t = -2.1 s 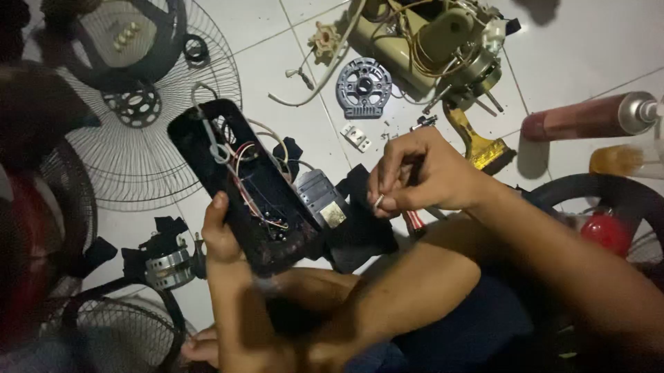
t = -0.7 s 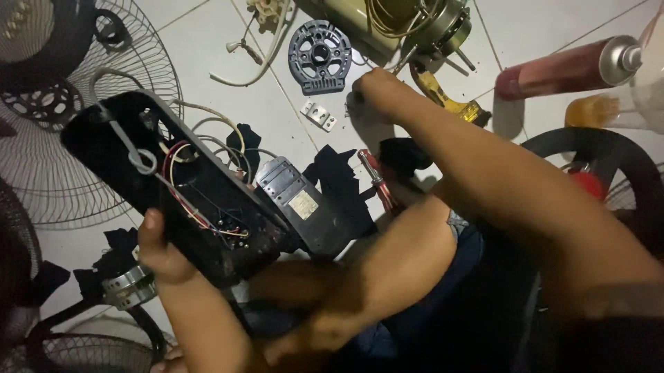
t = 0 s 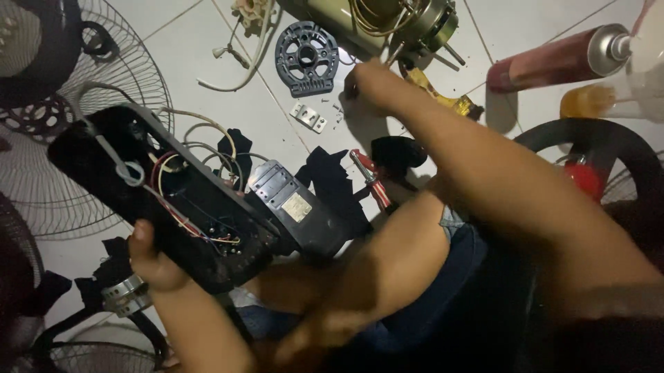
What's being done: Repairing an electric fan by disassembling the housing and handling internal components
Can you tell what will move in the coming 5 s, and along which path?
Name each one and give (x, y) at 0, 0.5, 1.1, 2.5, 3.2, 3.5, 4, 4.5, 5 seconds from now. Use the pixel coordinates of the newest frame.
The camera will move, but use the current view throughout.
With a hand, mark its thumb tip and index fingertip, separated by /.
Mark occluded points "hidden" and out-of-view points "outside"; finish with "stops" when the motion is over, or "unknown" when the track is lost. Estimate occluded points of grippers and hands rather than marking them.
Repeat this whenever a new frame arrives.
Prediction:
black fan housing with wires: (161, 197) (165, 198) (200, 194) (222, 197) (246, 196) (222, 209) (226, 188) (225, 181) (231, 175)
small silver screw: hidden hidden (260, 163) (229, 179) (200, 132) (202, 131) (207, 121) (208, 117) hidden
left hand: (143, 226)/(155, 177) (147, 222)/(161, 183) (184, 210)/(195, 179) (213, 208)/(222, 183) (253, 203)/(255, 208) (245, 210)/(241, 222) (256, 202)/(244, 212) (253, 196)/(241, 202) (258, 191)/(244, 194)
right hand: (355, 103)/(347, 98) (351, 115)/(347, 114) (265, 162)/(254, 139) (229, 196)/(229, 170) (197, 134)/(196, 125) (205, 134)/(201, 125) (211, 128)/(208, 118) (216, 121)/(211, 112) (227, 113)/(226, 103)

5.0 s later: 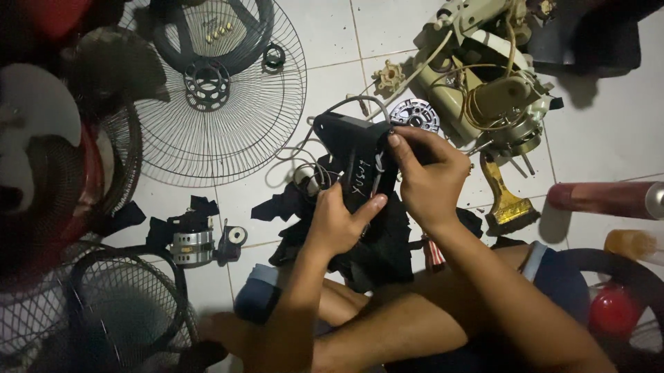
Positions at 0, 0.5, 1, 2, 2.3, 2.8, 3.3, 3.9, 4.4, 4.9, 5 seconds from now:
black fan housing with wires: (363, 178) (364, 182) (367, 188) (364, 190) (359, 189) (343, 186) (338, 178) (329, 188) (323, 177) (335, 182) (333, 180)
red-handled screwdriver: (435, 254) (435, 254) (435, 254) (435, 254) (435, 254) (435, 254) (423, 231) (422, 194) (376, 140) (398, 138) (396, 141)
left hand: (381, 196)/(362, 196) (385, 197)/(364, 198) (388, 197)/(366, 205) (384, 201)/(370, 214) (379, 198)/(360, 211) (336, 186)/(348, 187) (326, 183)/(335, 165) (321, 185)/(290, 137) (315, 170)/(284, 136) (331, 181)/(303, 138) (329, 180)/(301, 140)
right hand: (394, 135)/(397, 129) (389, 130)/(391, 132) (390, 131)/(392, 132) (388, 133)/(396, 133) (384, 132)/(393, 133) (387, 112)/(387, 120) (412, 240)/(422, 236) (411, 208)/(432, 204) (405, 145)/(412, 114) (415, 143)/(416, 135) (411, 146)/(414, 135)

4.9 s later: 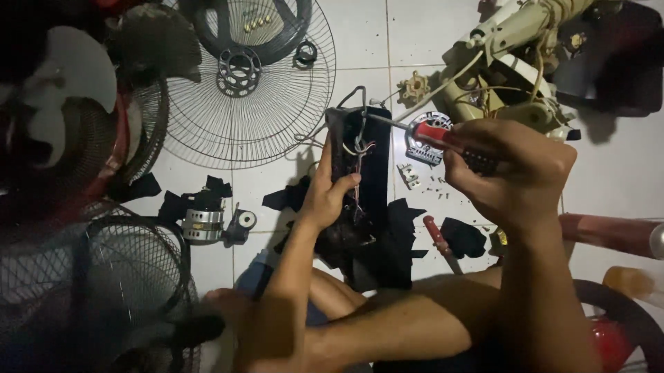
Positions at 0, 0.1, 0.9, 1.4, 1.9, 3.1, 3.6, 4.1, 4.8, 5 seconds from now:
black fan housing with wires: (358, 176) (356, 175) (352, 173) (350, 172) (351, 173) (350, 173) (345, 170) stops
red-handled screwdriver: (438, 136) (436, 138) (430, 139) (428, 134) (432, 134) (426, 136) (422, 134) (424, 135) stops
left hand: (354, 175)/(333, 130) (352, 174)/(330, 132) (347, 185)/(336, 123) (351, 184)/(331, 124) (350, 185)/(333, 123) (348, 188)/(334, 122) (347, 184)/(327, 120) (347, 190)/(330, 122) stops
right hand: (450, 144)/(452, 137) (446, 146)/(451, 136) (438, 145)/(449, 131) (446, 143)/(462, 125) (446, 136)/(477, 103) (449, 132)/(476, 117) (433, 150)/(461, 121) (435, 150)/(455, 121) (426, 159)/(448, 121) (439, 144)/(465, 113)

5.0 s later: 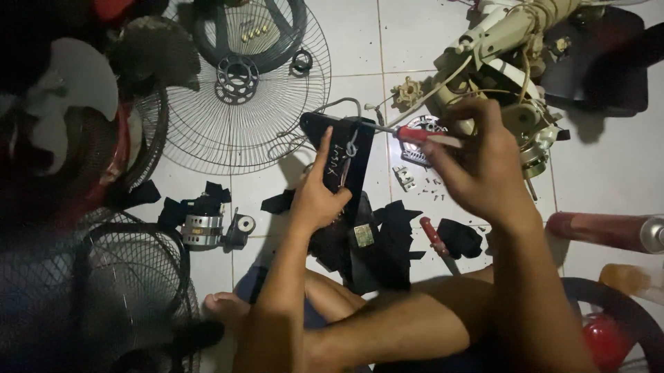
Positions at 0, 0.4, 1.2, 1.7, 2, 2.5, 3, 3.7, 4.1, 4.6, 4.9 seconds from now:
black fan housing with wires: (340, 171) (339, 173) (338, 173) (338, 174) (338, 175) (339, 178) (340, 179) (329, 189) (323, 192) (340, 184) (331, 185)
red-handled screwdriver: (417, 136) (421, 135) (413, 137) (420, 138) (420, 138) (410, 143) (433, 142) (407, 302) (405, 294) (407, 273) (407, 278)
left hand: (342, 191)/(328, 125) (340, 192)/(329, 128) (342, 189)/(327, 122) (342, 194)/(327, 129) (340, 191)/(325, 127) (343, 185)/(325, 126) (338, 175)/(313, 129) (325, 188)/(313, 167) (300, 192)/(282, 168) (314, 187)/(312, 168) (295, 193)/(286, 164)
right hand: (431, 143)/(455, 112) (423, 147)/(456, 112) (417, 156)/(421, 137) (412, 145)/(424, 128) (419, 139)/(428, 126) (402, 149)/(413, 138) (438, 139)/(449, 127) (402, 229)/(419, 227) (407, 256)/(410, 237) (437, 241)/(432, 233) (412, 249)/(412, 238)

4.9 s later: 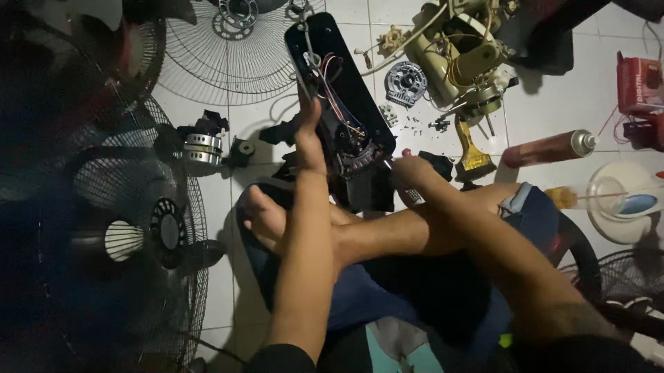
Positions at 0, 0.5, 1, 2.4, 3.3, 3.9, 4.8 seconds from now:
black fan housing with wires: (338, 93) (329, 108) (354, 130) (360, 142) (384, 163) (386, 156) (375, 148)
black cover plate with label: (368, 189) (361, 179) (440, 102) (384, 135) (396, 151) (399, 144) (380, 137)
red-handled screwdriver: (400, 178) (405, 183) (410, 189) stops
left hand: (309, 95)/(297, 77) (300, 110)/(309, 99) (334, 127)/(320, 105) (375, 130)/(356, 107) (392, 144)/(391, 134) (398, 156)/(394, 141) (377, 131)/(371, 128)
right hand: (396, 178)/(395, 172) (365, 149)/(385, 151) (420, 148)/(456, 123) (365, 187)/(416, 142) (431, 96)/(427, 78) (419, 77)/(413, 83) (395, 173)/(388, 174)

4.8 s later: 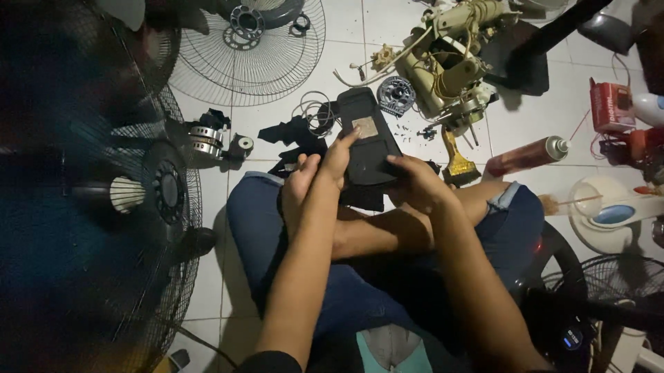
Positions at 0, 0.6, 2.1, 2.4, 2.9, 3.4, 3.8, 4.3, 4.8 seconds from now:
black fan housing with wires: (363, 140) (366, 137) (364, 121) (335, 110) (343, 111) (351, 111) (365, 117) (361, 115) (336, 91)
black cover plate with label: (368, 133) (370, 129) (364, 116) (337, 104) (344, 104) (352, 107) (365, 113) (362, 112) (337, 88)
left hand: (365, 126)/(361, 127) (370, 129)/(365, 121) (368, 123)/(366, 122) (352, 117)/(347, 115) (350, 114)/(345, 117) (357, 124)/(352, 120) (374, 127)/(368, 122) (368, 129)/(363, 124) (346, 107)/(331, 93)
right hand: (379, 156)/(374, 161) (373, 152)/(381, 157) (384, 150)/(397, 142) (363, 166)/(361, 165) (369, 195)/(367, 208) (356, 210)/(358, 222) (365, 232)/(369, 238) (367, 236)/(374, 232) (410, 147)/(412, 137)

